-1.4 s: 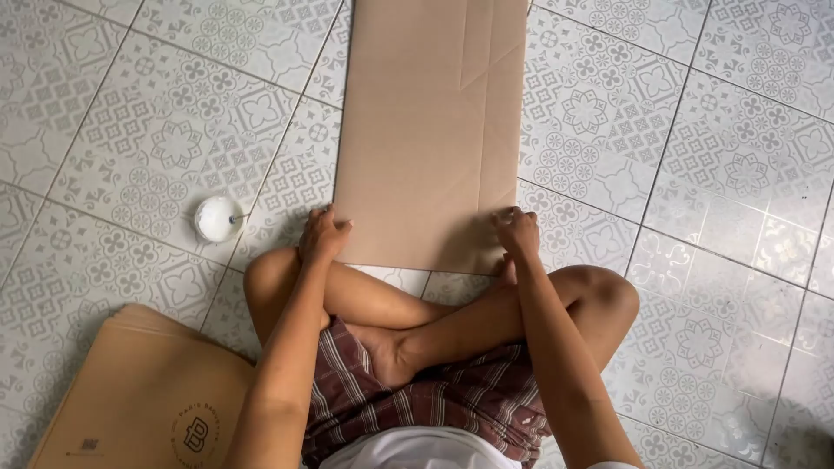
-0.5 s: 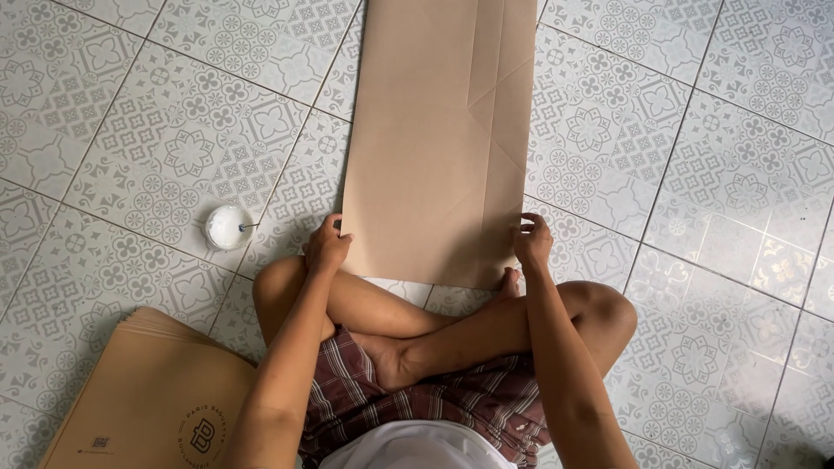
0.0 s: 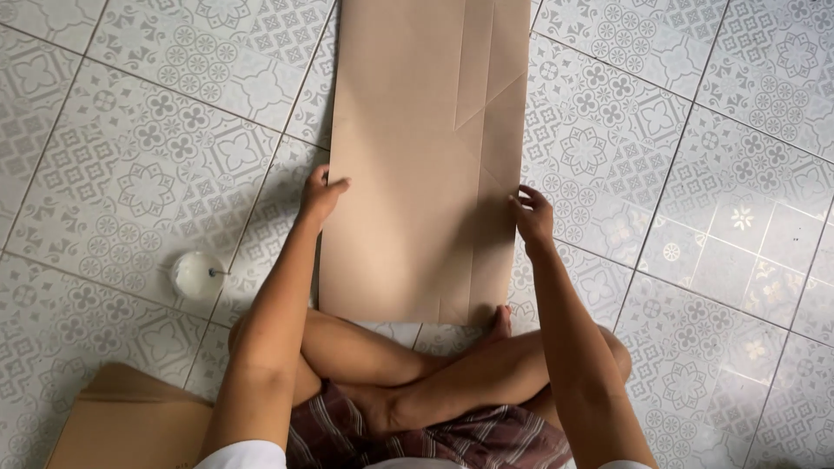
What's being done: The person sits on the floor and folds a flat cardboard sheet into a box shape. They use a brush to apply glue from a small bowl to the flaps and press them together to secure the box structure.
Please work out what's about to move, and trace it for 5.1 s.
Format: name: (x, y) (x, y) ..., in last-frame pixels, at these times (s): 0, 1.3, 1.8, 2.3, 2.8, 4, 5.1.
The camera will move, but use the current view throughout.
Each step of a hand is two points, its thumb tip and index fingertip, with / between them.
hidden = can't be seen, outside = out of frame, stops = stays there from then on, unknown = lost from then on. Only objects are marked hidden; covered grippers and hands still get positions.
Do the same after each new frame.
brown cardboard sheet with logo: (427, 137) (424, 191) (421, 199) (424, 190) stops
left hand: (347, 180)/(334, 168) (331, 103)/(349, 108) (386, 142)/(373, 113) (421, 128)/(408, 94) (412, 118)/(408, 90) (376, 103)/(373, 82) (384, 98)/(375, 75)
right hand: (508, 196)/(520, 187) (519, 135)/(520, 133) (469, 144)/(483, 121) (446, 120)/(457, 95) (439, 118)/(452, 95) (440, 117)/(447, 90) (438, 113)/(445, 87)

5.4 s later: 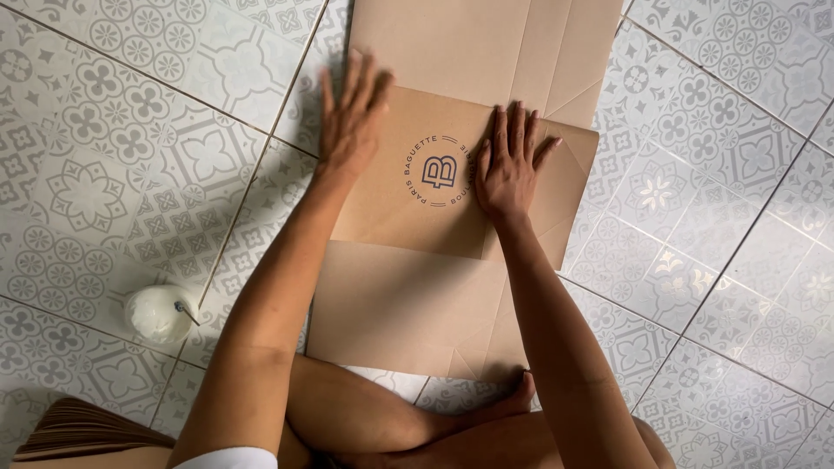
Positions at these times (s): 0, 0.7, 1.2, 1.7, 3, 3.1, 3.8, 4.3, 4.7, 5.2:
brown cardboard sheet with logo: (453, 234) (454, 257) (453, 259) (449, 239) stops
left hand: (374, 110)/(390, 67) (432, 145)/(431, 131) (434, 128)/(431, 129) (444, 145)/(454, 113) (431, 130)/(425, 93) (421, 125)/(411, 88) (369, 107)/(344, 74) (363, 102)/(342, 79) (374, 87)/(364, 84) (374, 96)/(373, 87)
right hand: (486, 143)/(503, 107) (527, 155)/(519, 155) (497, 144)/(492, 142) (459, 119)/(448, 90) (566, 147)/(572, 125) (572, 147)/(579, 126) (581, 147)/(604, 130) (571, 141)/(591, 128) (571, 140)/(588, 130) (583, 134)/(582, 129)

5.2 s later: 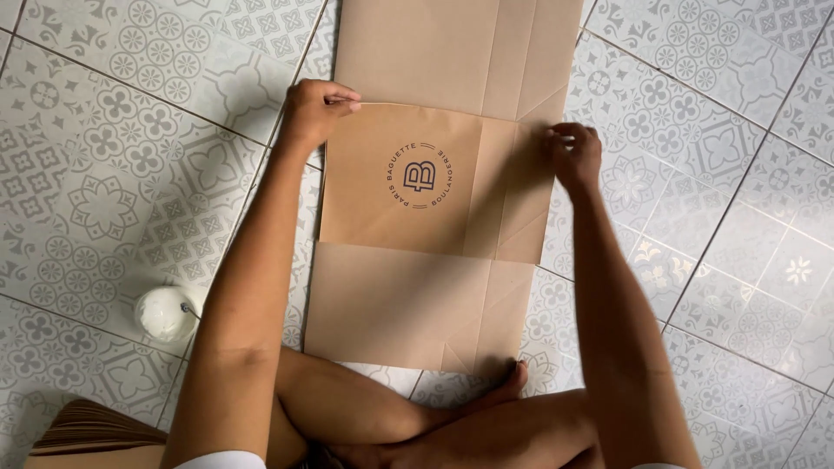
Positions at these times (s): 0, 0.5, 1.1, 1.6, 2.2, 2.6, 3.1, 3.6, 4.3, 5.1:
brown cardboard sheet with logo: (433, 234) (431, 240) (436, 229) (438, 226) (438, 223) (438, 224) (429, 243) (431, 257) (431, 271) (437, 255)
left hand: (359, 107)/(358, 99) (326, 101)/(339, 86) (431, 131)/(454, 93) (406, 116)/(394, 80) (366, 98)/(344, 71) (354, 95)/(330, 74) (321, 236)/(309, 202) (327, 331)/(300, 298) (313, 319)/(312, 302) (314, 309)/(306, 306)
right hand: (552, 133)/(552, 129) (565, 137)/(567, 131) (453, 116)/(459, 86) (471, 118)/(477, 91) (540, 124)/(543, 104) (563, 125)/(571, 111) (576, 230)/(584, 226) (517, 327)/(537, 311) (539, 347)/(540, 325) (536, 325)/(545, 320)

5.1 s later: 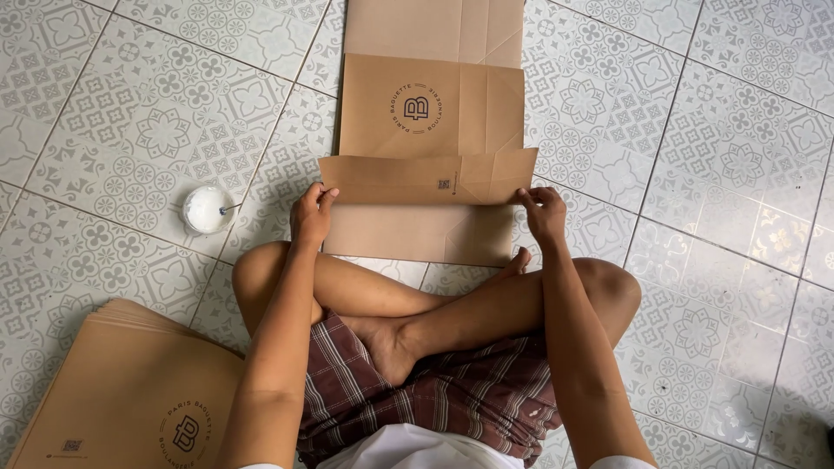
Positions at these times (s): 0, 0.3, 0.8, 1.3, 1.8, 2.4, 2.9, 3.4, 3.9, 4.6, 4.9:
left hand: (335, 189)/(327, 194) (335, 188)/(316, 160) (399, 169)/(402, 141) (414, 184)/(414, 160) (420, 179)/(412, 154) (410, 180)/(405, 151) (402, 183)/(396, 147) (392, 185)/(386, 144) (382, 178)/(376, 143) (391, 169)/(377, 139) (381, 174)/(378, 141)
right hand: (518, 190)/(526, 193) (508, 185)/(513, 148) (441, 169)/(460, 135) (441, 179)/(454, 152) (438, 179)/(455, 152) (440, 175)/(458, 150) (445, 170)/(462, 149) (448, 170)/(469, 149) (453, 169)/(475, 148) (436, 165)/(453, 142) (348, 165)/(362, 137)

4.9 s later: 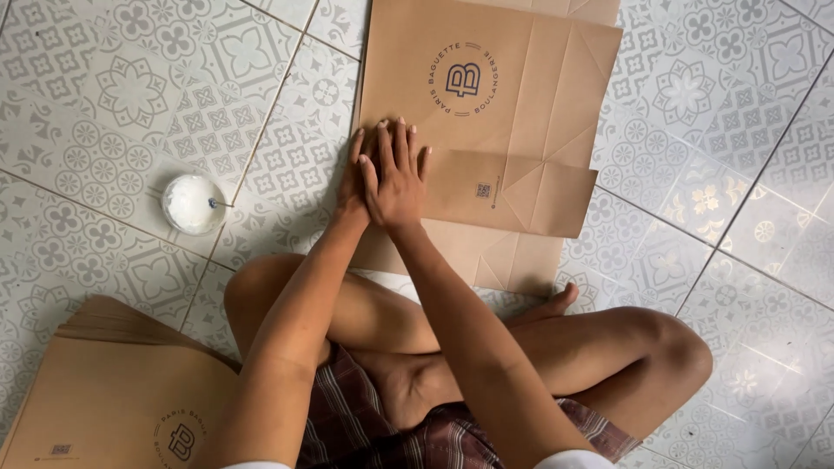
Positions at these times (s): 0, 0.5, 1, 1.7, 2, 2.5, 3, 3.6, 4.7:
brown cardboard sheet with logo: (480, 115) (481, 120) (481, 121) (481, 117) (478, 118) (479, 118) (479, 127) (473, 152) (451, 160)
left hand: (410, 174)/(409, 133) (419, 173)/(411, 130) (420, 175)/(412, 132) (389, 180)/(382, 133) (379, 168)/(347, 126) (353, 202)/(343, 175) (350, 197)/(345, 172) (338, 189)/(341, 202) (346, 162)/(329, 150)
right hand: (370, 169)/(391, 132) (420, 193)/(440, 146) (502, 193)/(520, 154) (552, 190)/(584, 157) (572, 174)/(599, 154) (564, 241)/(589, 213) (568, 239)/(584, 218) (590, 250)/(580, 237) (472, 213)/(481, 209)

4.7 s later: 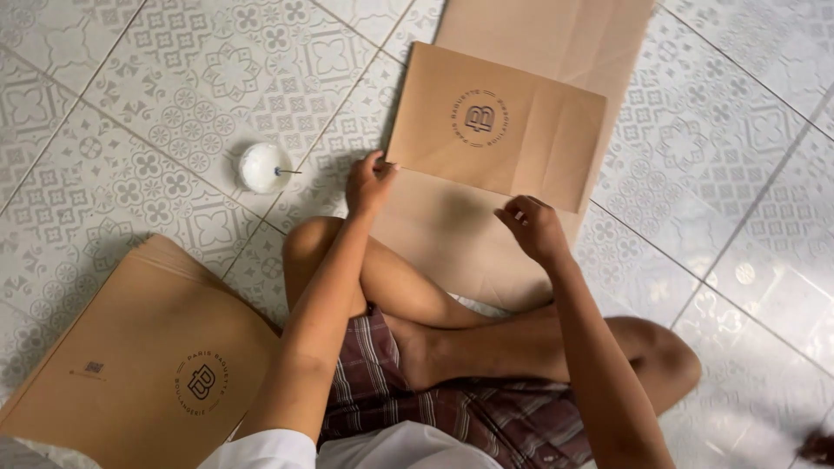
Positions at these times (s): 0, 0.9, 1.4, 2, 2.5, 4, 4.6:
brown cardboard sheet with logo: (482, 176) (481, 175) (478, 176) (478, 180) (493, 119) (497, 125) (457, 115)
small glue brush: (288, 172) (275, 156) (271, 145) (445, 169) (480, 163) (468, 145) (259, 137)
left hand: (396, 164)/(381, 153) (393, 158)/(392, 138) (384, 149)/(384, 134) (395, 143)/(390, 140) (400, 122)/(394, 128) (412, 148)/(410, 146) (369, 144)/(355, 132)
right hand: (498, 216)/(506, 214) (298, 158)/(303, 168) (288, 144)/(291, 162) (461, 185)/(449, 190) (493, 177)/(482, 181) (483, 158)/(477, 158) (279, 134)/(274, 136)

